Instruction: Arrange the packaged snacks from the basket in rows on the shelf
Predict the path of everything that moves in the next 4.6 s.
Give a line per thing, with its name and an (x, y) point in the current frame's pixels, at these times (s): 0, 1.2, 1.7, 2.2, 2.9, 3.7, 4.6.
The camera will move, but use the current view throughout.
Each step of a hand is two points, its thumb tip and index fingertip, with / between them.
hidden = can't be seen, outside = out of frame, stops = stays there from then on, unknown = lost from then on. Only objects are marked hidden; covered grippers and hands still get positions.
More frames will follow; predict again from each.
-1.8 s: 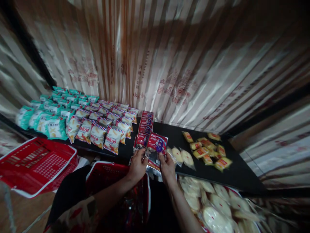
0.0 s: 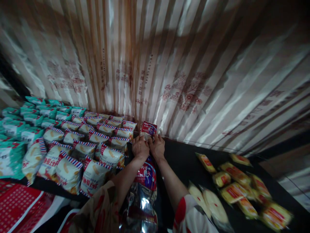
red and silver snack packet: hidden hidden hidden hidden outside outside (151, 167)
left hand: (145, 142)/(144, 137) outside outside outside outside outside unknown
right hand: (150, 138)/(152, 135) outside outside outside outside outside (160, 167)/(155, 169)

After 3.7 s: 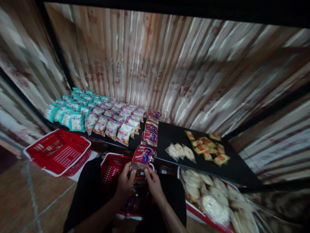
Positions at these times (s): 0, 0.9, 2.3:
red and silver snack packet: (142, 162) (156, 132) (153, 123)
right hand: (145, 169)/(140, 167) (162, 131)/(158, 135) (151, 121)/(151, 117)

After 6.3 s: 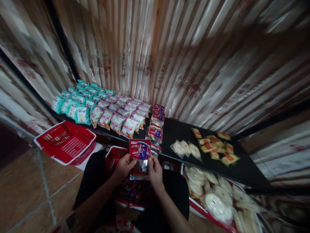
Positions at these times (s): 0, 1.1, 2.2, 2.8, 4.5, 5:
red and silver snack packet: (139, 157) (161, 132) (157, 124) (157, 124) (156, 126) (156, 126)
left hand: (138, 160)/(136, 157) (155, 133)/(156, 126) (158, 130)/(158, 126) (158, 132)/(158, 126) unknown
right hand: (150, 158)/(147, 160) (168, 131)/(166, 133) (160, 122)/(159, 118) (157, 121)/(156, 118) (128, 174)/(125, 168) (129, 169)/(126, 171)

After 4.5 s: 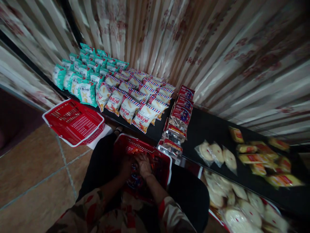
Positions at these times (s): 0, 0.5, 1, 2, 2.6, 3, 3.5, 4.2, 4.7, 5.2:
red and silver snack packet: hidden (137, 165) (140, 158) (188, 157) (192, 141) (200, 137) (196, 133) (180, 119) stops
right hand: (136, 164)/(133, 157) (138, 164)/(134, 164) (145, 173)/(141, 167) (202, 170)/(196, 164) (204, 150)/(202, 146) (213, 146)/(211, 144) (210, 141)/(207, 139) (192, 123)/(198, 118) (188, 124)/(190, 120) (180, 124)/(183, 119)

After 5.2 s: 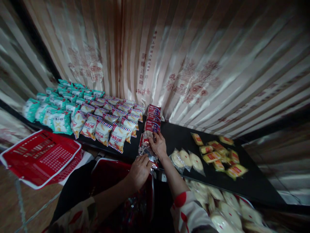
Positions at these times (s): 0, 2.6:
left hand: (150, 165)/(151, 164) (109, 200)/(114, 195)
right hand: (150, 137)/(153, 132) (122, 200)/(118, 201)

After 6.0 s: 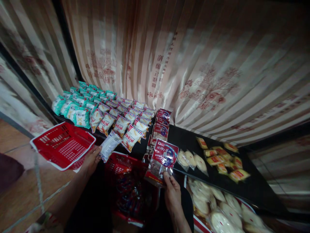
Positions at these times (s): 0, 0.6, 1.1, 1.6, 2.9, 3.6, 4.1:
red and silver snack packet: (161, 162) (162, 161) (175, 159) (168, 155) (160, 145) stops
right hand: (164, 173)/(161, 171) (166, 172)/(162, 171) (177, 169)/(176, 169) unknown

